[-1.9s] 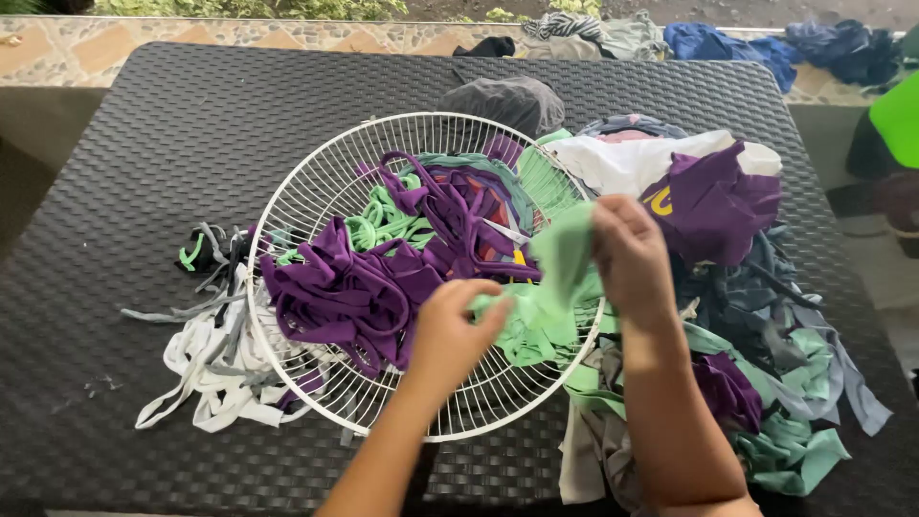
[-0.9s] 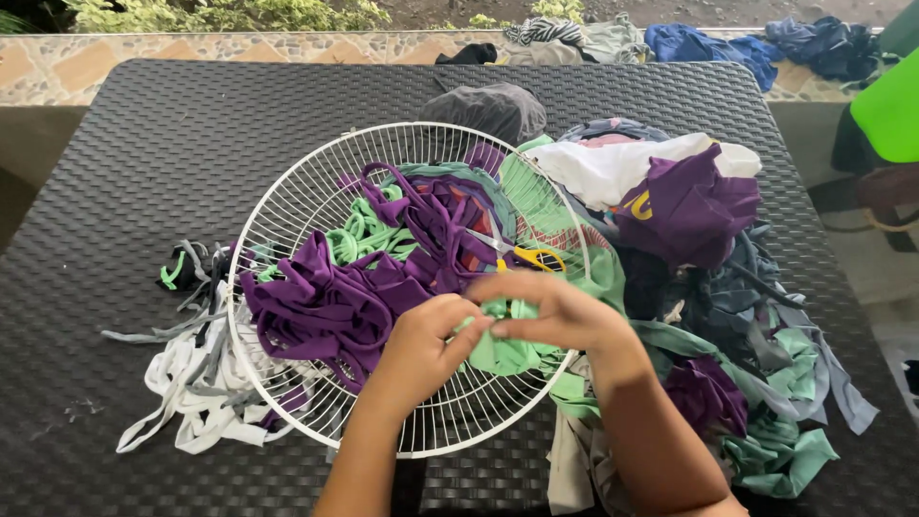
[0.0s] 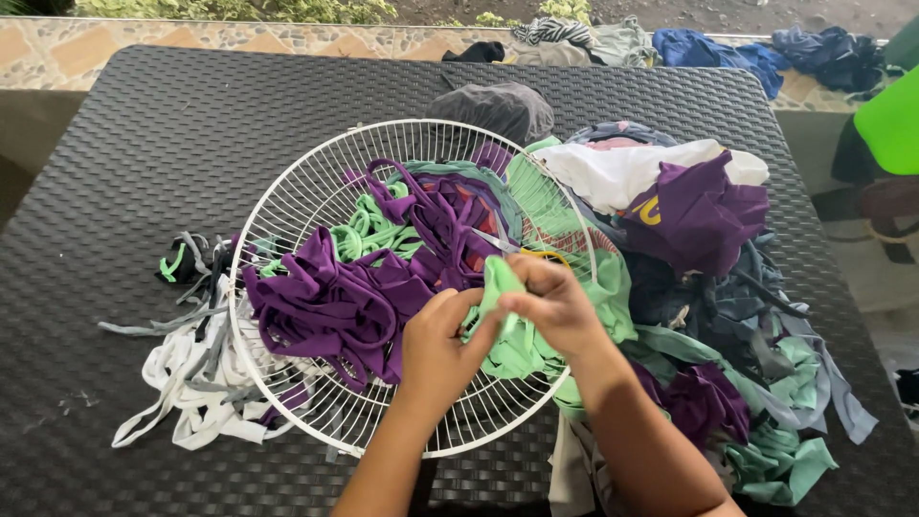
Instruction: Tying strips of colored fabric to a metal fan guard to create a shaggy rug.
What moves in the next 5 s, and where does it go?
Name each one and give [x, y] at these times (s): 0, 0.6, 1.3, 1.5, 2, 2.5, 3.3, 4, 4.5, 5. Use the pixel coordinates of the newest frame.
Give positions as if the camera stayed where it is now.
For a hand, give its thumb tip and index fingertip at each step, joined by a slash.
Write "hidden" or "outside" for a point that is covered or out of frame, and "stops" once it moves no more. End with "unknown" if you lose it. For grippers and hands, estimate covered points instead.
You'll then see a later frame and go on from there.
mint green fabric strip: [503, 309] [501, 311] [482, 297] [507, 307] [519, 319] [482, 319] [460, 327] [475, 332] [487, 343] [480, 336]
left hand: [501, 313]/[488, 296] [495, 312]/[483, 309] [405, 290]/[416, 288] [472, 325]/[474, 309] [541, 354]/[513, 301] [446, 303]/[462, 297] [418, 305]/[434, 299] [487, 320]/[467, 281] [499, 329]/[491, 308] [466, 307]/[470, 304]
right hand: [506, 307]/[536, 304] [505, 299]/[514, 302] [559, 281]/[552, 266] [561, 260]/[544, 249] [527, 288]/[530, 266] [528, 282]/[526, 258] [513, 327]/[498, 292] [505, 309]/[502, 300] [506, 317]/[502, 306] [529, 277]/[528, 271]

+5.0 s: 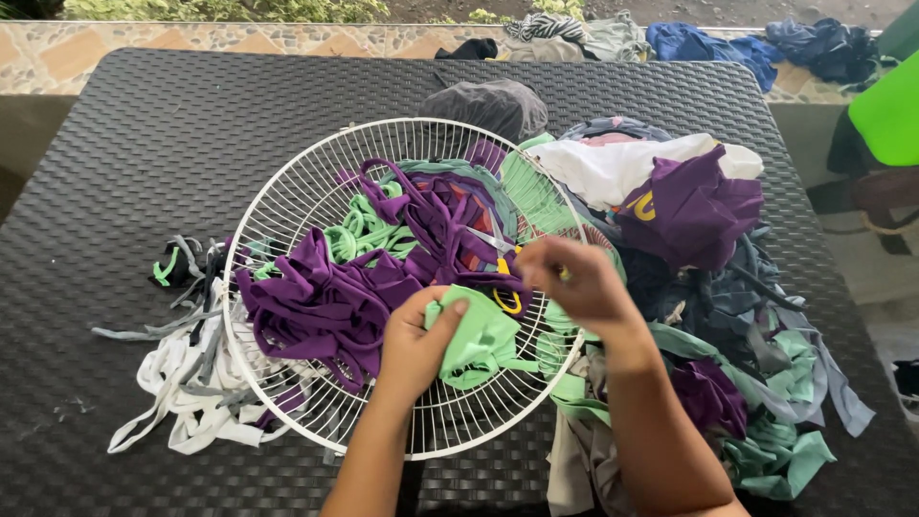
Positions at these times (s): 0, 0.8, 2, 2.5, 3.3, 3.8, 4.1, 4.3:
mint green fabric strip: [477, 333] [474, 335] [478, 344] [471, 344] [472, 340] [448, 327] [439, 326] [439, 326]
yellow-handled scissors: [511, 257] [510, 259] [452, 276] [478, 308] [515, 269] [502, 300] [491, 302] [490, 300]
left hand: [462, 304]/[466, 302] [456, 306]/[462, 303] [471, 319]/[471, 307] [467, 320]/[467, 311] [467, 319]/[465, 302] [424, 293]/[425, 285] stops
right hand: [524, 273]/[524, 268] [535, 267]/[536, 245] [486, 291]/[470, 263] [481, 316]/[454, 288] [487, 315]/[488, 271] [524, 353]/[498, 294] [510, 360]/[487, 300] [508, 357]/[489, 294]

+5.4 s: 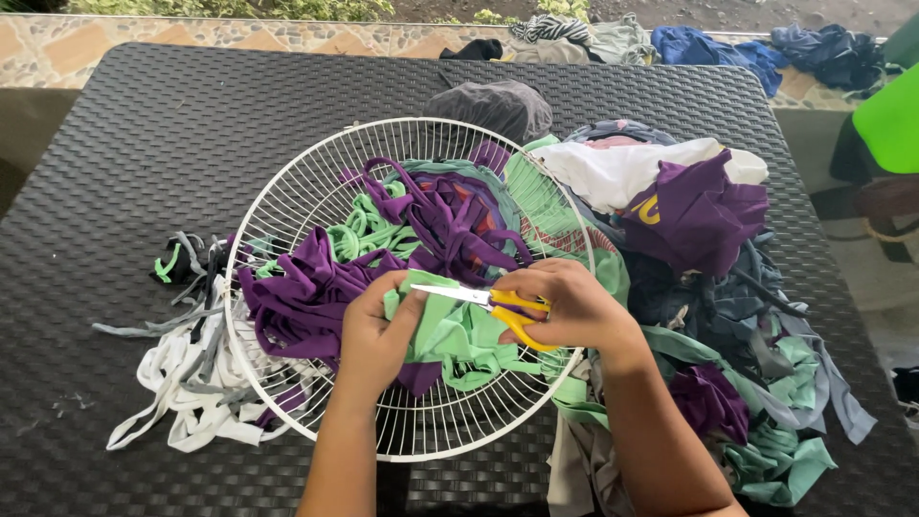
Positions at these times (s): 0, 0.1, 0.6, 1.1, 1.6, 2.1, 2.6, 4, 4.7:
mint green fabric strip: [448, 327] [451, 330] [452, 330] [457, 334] [456, 339] [447, 336] [454, 321] [510, 303] [487, 320]
yellow-handled scissors: [494, 300] [492, 300] [494, 300] [493, 304] [492, 309] [495, 302] [511, 278] [501, 278] [501, 278]
small mint green fabric scrap: hidden hidden hidden hidden hidden [454, 286] [502, 237] stops
left hand: [421, 292]/[428, 284] [425, 295]/[432, 285] [428, 297]/[431, 288] [434, 306]/[439, 300] [428, 314]/[435, 308] [426, 306]/[432, 302] [433, 288]/[437, 276] [481, 323]/[476, 302] [424, 277]/[429, 260]
right hand: [506, 327]/[497, 295] [500, 326]/[497, 296] [497, 334]/[497, 297] [498, 343]/[495, 298] [503, 348]/[494, 302] [498, 344]/[492, 302] [527, 297]/[525, 243] [564, 254]/[562, 255] [530, 272]/[523, 260]

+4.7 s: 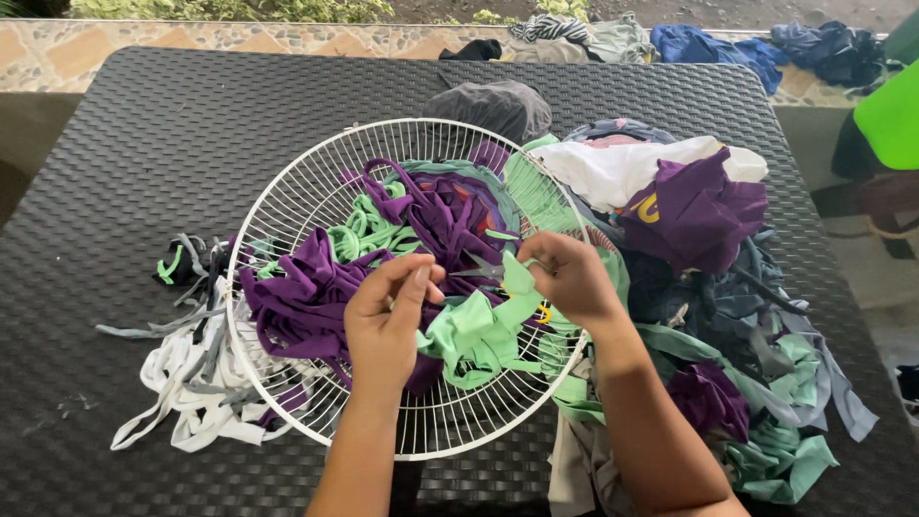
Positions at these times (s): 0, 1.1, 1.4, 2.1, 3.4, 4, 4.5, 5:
mint green fabric strip: [485, 319] [497, 323] [501, 313] [498, 327] [484, 328] [481, 331] [476, 317] [466, 310]
left hand: [422, 276]/[427, 259] [491, 330]/[509, 331] [511, 334]/[504, 344] [486, 307]/[482, 302] [460, 295]/[468, 275] [484, 305]/[479, 283] [448, 288]/[454, 275] [414, 273]/[422, 262]
right hand: [528, 270]/[521, 258] [515, 305]/[493, 288] [516, 294]/[512, 277] [508, 296]/[521, 289] [481, 293]/[489, 277] [498, 299]/[500, 287] [487, 313]/[487, 297] [468, 314]/[492, 299]

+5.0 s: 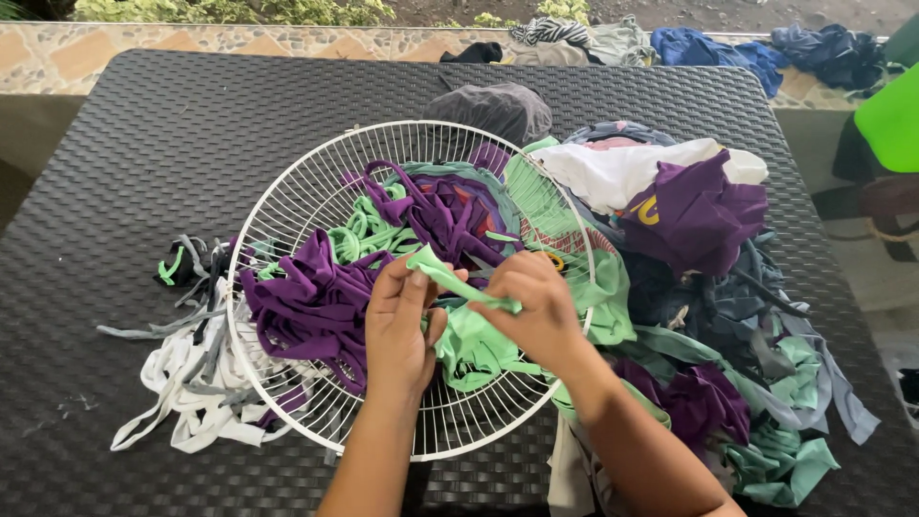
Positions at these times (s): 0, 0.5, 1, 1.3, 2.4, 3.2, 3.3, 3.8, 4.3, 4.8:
mint green fabric strip: [467, 309] [488, 323] [489, 318] [489, 318] [488, 326] [491, 318] [491, 321] [486, 326] stops
left hand: [415, 271]/[424, 261] [478, 302]/[474, 275] [484, 310]/[493, 302] [494, 318]/[496, 309] [478, 301]/[476, 289] [491, 320]/[490, 303] [491, 322]/[494, 307] [477, 298]/[476, 290] [480, 303]/[477, 292] [471, 298]/[470, 292]
right hand: [469, 313]/[493, 298] [499, 296]/[498, 291] [512, 291]/[514, 292] [515, 294]/[516, 287] [497, 310]/[499, 294] [508, 283]/[508, 281] [506, 287]/[505, 281] [499, 296]/[504, 288] [496, 299]/[497, 286] [492, 301]/[495, 292]

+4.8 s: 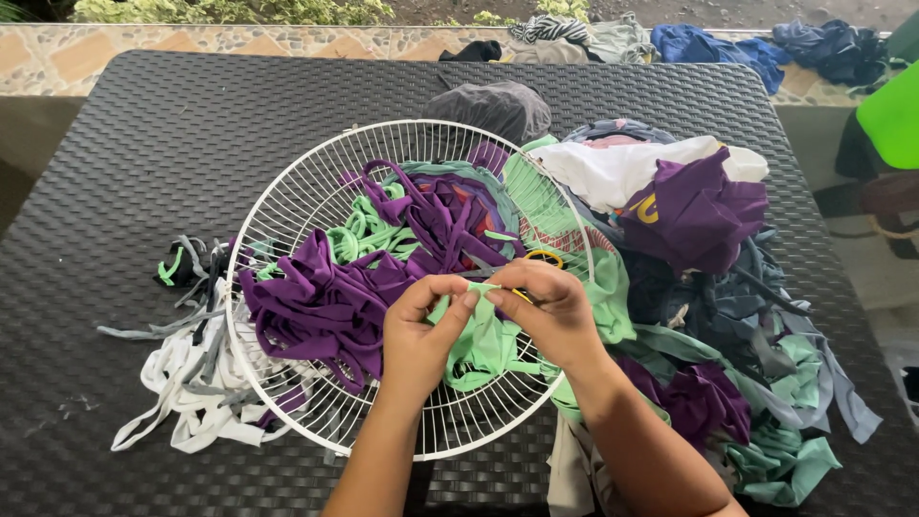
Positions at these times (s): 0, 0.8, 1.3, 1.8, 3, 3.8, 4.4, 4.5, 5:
left hand: [470, 299]/[469, 292] [461, 294]/[458, 286] [474, 298]/[465, 289] [474, 299]/[467, 289] [455, 290]/[453, 280] [462, 297]/[460, 289] [492, 310]/[487, 300] [490, 314]/[486, 302] [468, 299]/[465, 291]
right hand: [491, 301]/[494, 292] [484, 314]/[494, 301] [496, 299]/[504, 289] [487, 300]/[498, 289] [468, 307]/[485, 279] [490, 299]/[493, 286] [503, 302]/[508, 295] [505, 301]/[509, 293] [514, 293]/[512, 271]

